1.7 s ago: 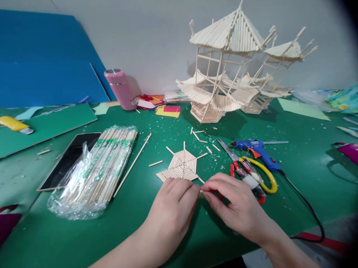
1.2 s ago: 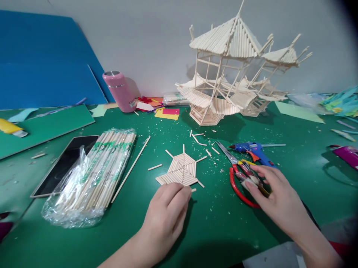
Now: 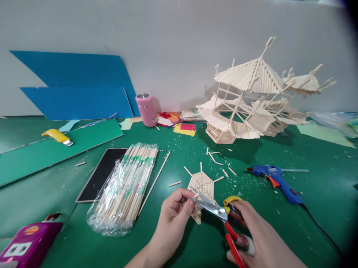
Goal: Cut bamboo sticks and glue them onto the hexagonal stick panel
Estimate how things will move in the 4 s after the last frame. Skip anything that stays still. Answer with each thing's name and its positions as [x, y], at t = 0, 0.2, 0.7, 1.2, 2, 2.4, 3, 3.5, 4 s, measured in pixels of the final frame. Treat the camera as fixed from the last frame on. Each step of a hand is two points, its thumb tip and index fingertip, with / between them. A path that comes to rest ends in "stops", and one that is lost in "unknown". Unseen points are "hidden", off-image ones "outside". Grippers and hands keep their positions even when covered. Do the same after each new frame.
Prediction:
scissors with red and yellow handles: [225, 217] [224, 216] [225, 222] [228, 225] [234, 233] [233, 227] [233, 230] [236, 236] [236, 239]
short bamboo stick: [195, 197] [197, 198] [199, 200] [198, 204] [205, 219] [205, 208] [207, 209] [210, 215] [212, 221]
left hand: [197, 200]/[196, 201] [199, 202]/[198, 203] [200, 204]/[200, 205] [202, 206]/[203, 208] [209, 220]/[204, 230] [206, 211]/[205, 216] [205, 212]/[205, 218] [207, 218]/[206, 226] [210, 225]/[208, 235]
right hand: [236, 247]/[229, 206] [233, 247]/[225, 207] [236, 245]/[227, 221] [243, 255]/[230, 228] [248, 259]/[235, 227] [244, 252]/[238, 234] [241, 254]/[237, 237] [240, 262]/[235, 233] [239, 265]/[240, 243]

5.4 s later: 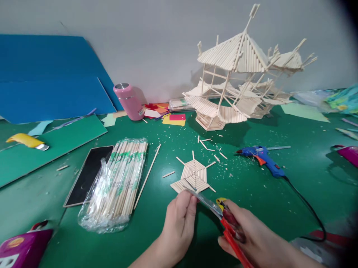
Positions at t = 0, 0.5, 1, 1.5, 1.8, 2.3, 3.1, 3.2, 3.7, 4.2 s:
scissors with red and yellow handles: [220, 214] [213, 221] [246, 184] [227, 209] [227, 210] [228, 214] [251, 180] stops
left hand: [194, 198]/[199, 210] [187, 202]/[194, 213] [189, 195]/[196, 204] [196, 198]/[203, 205] [198, 202]/[205, 207] [199, 206]/[206, 215] [203, 203]/[209, 205] [203, 202]/[207, 204] [200, 199]/[202, 204] [199, 195]/[201, 194]
right hand: [220, 237]/[223, 226] [222, 245]/[218, 237] [240, 196]/[246, 192] [230, 228]/[230, 211] [230, 230]/[231, 213] [224, 233]/[230, 221] [259, 191]/[262, 176] [252, 188]/[252, 175] [209, 188]/[202, 178] [212, 189]/[206, 183]

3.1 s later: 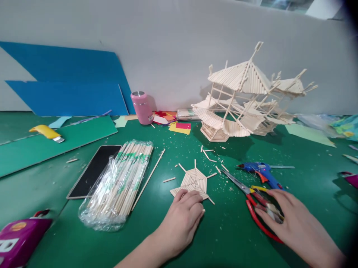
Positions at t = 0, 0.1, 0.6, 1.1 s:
left hand: [201, 211]/[207, 215] [201, 211]/[205, 215] [198, 208]/[200, 213] [198, 203]/[200, 203]
right hand: [259, 208]/[263, 193] [252, 203]/[253, 190] [208, 198]/[202, 187] [212, 198]/[206, 192]

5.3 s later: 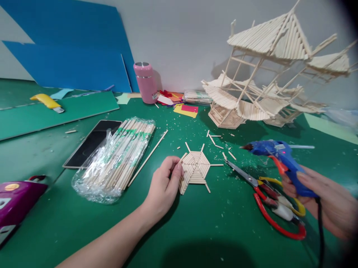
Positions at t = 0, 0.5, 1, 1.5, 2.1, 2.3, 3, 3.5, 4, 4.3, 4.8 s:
blue hot glue gun: [278, 154] [246, 186] [235, 193] [231, 192] [231, 191] [232, 191] [238, 194] [243, 196] [249, 198] [252, 199] [255, 200]
right hand: [287, 178]/[281, 175] [255, 209]/[246, 205] [238, 216]/[231, 201] [233, 213]/[228, 202] [234, 213]/[228, 203] [234, 213]/[229, 204] [239, 221]/[236, 213] [245, 224]/[241, 216] [250, 227]/[244, 211] [252, 229]/[247, 211] [255, 230]/[251, 211]

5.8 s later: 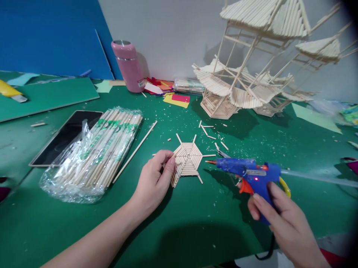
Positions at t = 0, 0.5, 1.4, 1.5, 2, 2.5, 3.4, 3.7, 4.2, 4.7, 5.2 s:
blue hot glue gun: [255, 173] [260, 147] stops
short bamboo stick: [177, 153] [183, 162] [190, 175] stops
left hand: [175, 160]/[176, 163] [181, 166]/[186, 165] [175, 162]/[180, 159] [176, 162]/[181, 160] [176, 163]/[182, 161] [177, 165]/[182, 160] [182, 174]/[185, 161] stops
right hand: [255, 196]/[253, 197] [265, 154]/[264, 147] [201, 179]/[197, 177] [200, 178]/[196, 177] [197, 178]/[192, 177] [195, 179]/[191, 178] [203, 176]/[201, 174] [204, 177]/[202, 181] stops

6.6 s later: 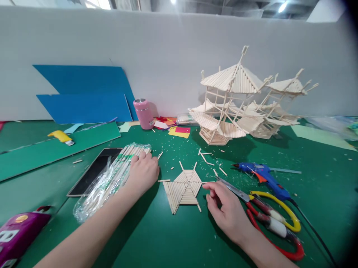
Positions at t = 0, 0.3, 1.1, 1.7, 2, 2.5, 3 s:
long bamboo stick: [157, 159] [158, 160] [163, 172] [160, 172] [161, 174] stops
small bamboo offcut: [203, 158] [203, 158] [203, 158] [204, 156] [188, 199] [184, 210] [201, 183]
left hand: [158, 165]/[154, 166] [155, 165]/[154, 167] [161, 174]/[163, 175] [159, 175]/[164, 172] stops
right hand: [210, 196]/[203, 190] [209, 196]/[202, 190] [207, 158]/[207, 154] [200, 161]/[198, 159] [193, 207]/[183, 196] [193, 210]/[183, 190] [204, 188]/[197, 179]

